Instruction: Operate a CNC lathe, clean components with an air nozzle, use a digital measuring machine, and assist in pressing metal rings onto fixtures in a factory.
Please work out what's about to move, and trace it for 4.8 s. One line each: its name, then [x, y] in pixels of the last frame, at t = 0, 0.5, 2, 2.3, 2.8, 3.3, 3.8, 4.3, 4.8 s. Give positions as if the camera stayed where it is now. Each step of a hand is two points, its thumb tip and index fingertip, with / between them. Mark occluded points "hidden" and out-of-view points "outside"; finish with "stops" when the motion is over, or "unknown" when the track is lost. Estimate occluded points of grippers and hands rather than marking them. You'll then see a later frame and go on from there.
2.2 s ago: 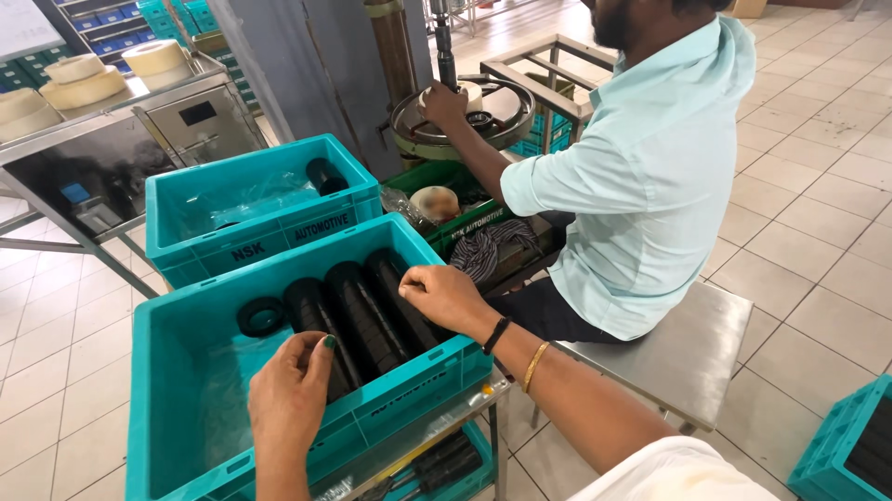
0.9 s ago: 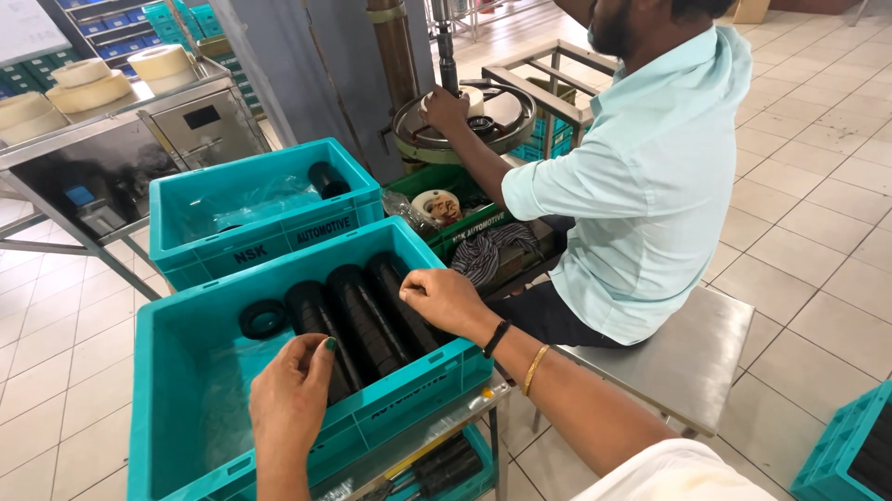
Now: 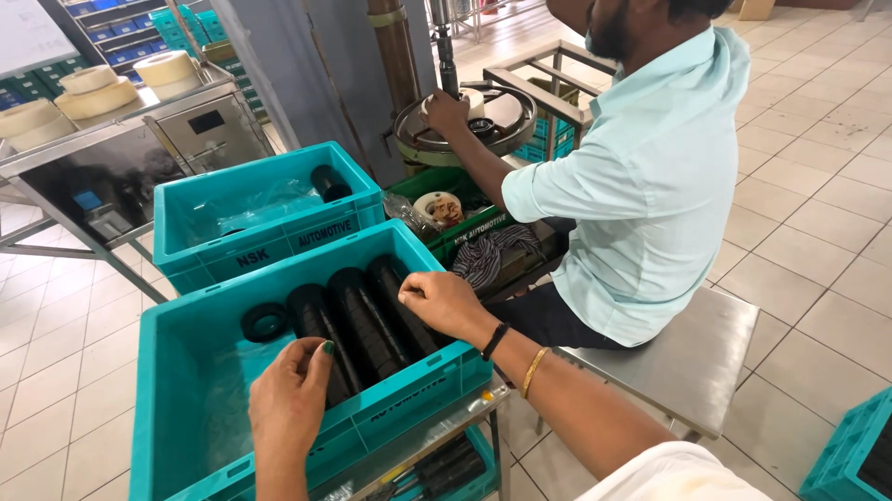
left hand: [324, 347]/[320, 346] [323, 348]/[320, 346] [321, 348]/[318, 346] [323, 348]/[318, 347] [323, 348]/[320, 346] [316, 347]/[309, 347] [308, 351]/[301, 353] [305, 345]/[296, 349] [301, 343]/[293, 347]
right hand: [401, 297]/[404, 296] [402, 297]/[405, 296] [401, 297]/[404, 297] [402, 297]/[405, 297] [402, 295]/[405, 295] [402, 298]/[404, 297] [403, 307]/[403, 307] [407, 314]/[404, 314] [408, 314]/[407, 313]

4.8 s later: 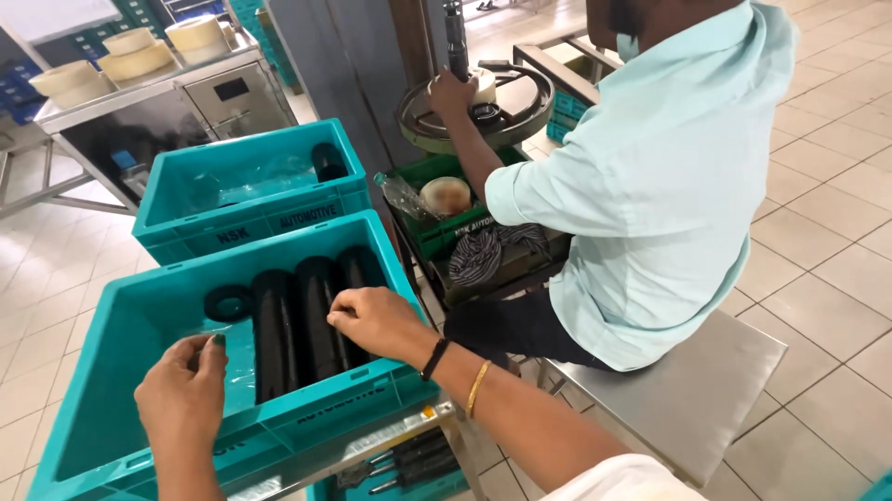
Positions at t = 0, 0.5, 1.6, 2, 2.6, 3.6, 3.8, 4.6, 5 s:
left hand: [213, 339]/[211, 339] [216, 341]/[215, 344] [212, 342]/[213, 345] [211, 342]/[212, 345] [210, 340]/[211, 343] [247, 349]/[245, 340] [262, 358]/[255, 343] [259, 364]/[247, 352] [242, 354]/[234, 344]
right hand: [331, 319]/[336, 317] [330, 322]/[336, 320] [328, 324]/[334, 321] [328, 324]/[332, 321] [325, 323]/[332, 320] [329, 297]/[328, 299] [368, 227]/[358, 224] [417, 123]/[426, 116] [317, 185]/[342, 198]

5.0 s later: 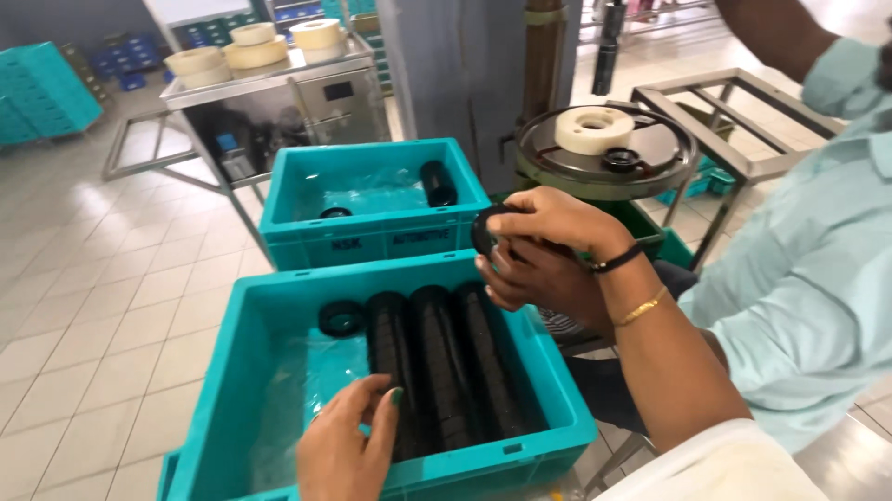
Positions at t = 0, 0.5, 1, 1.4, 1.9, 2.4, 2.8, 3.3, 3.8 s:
black metal ring: [496, 228] [401, 297] [308, 394] [251, 409] [282, 389] [272, 389] [270, 385] stops
left hand: [395, 394]/[381, 378] [359, 389]/[356, 363] [295, 434]/[306, 410] [244, 434]/[250, 408] [276, 414]/[286, 403] [258, 406]/[279, 395] [262, 399]/[278, 380] [254, 399]/[276, 394] [259, 401]/[265, 376]
right hand: [495, 220]/[509, 235] [401, 315]/[404, 296] [321, 410]/[302, 389] [440, 385]/[409, 347] [468, 416]/[455, 384] [469, 411]/[457, 384] stops

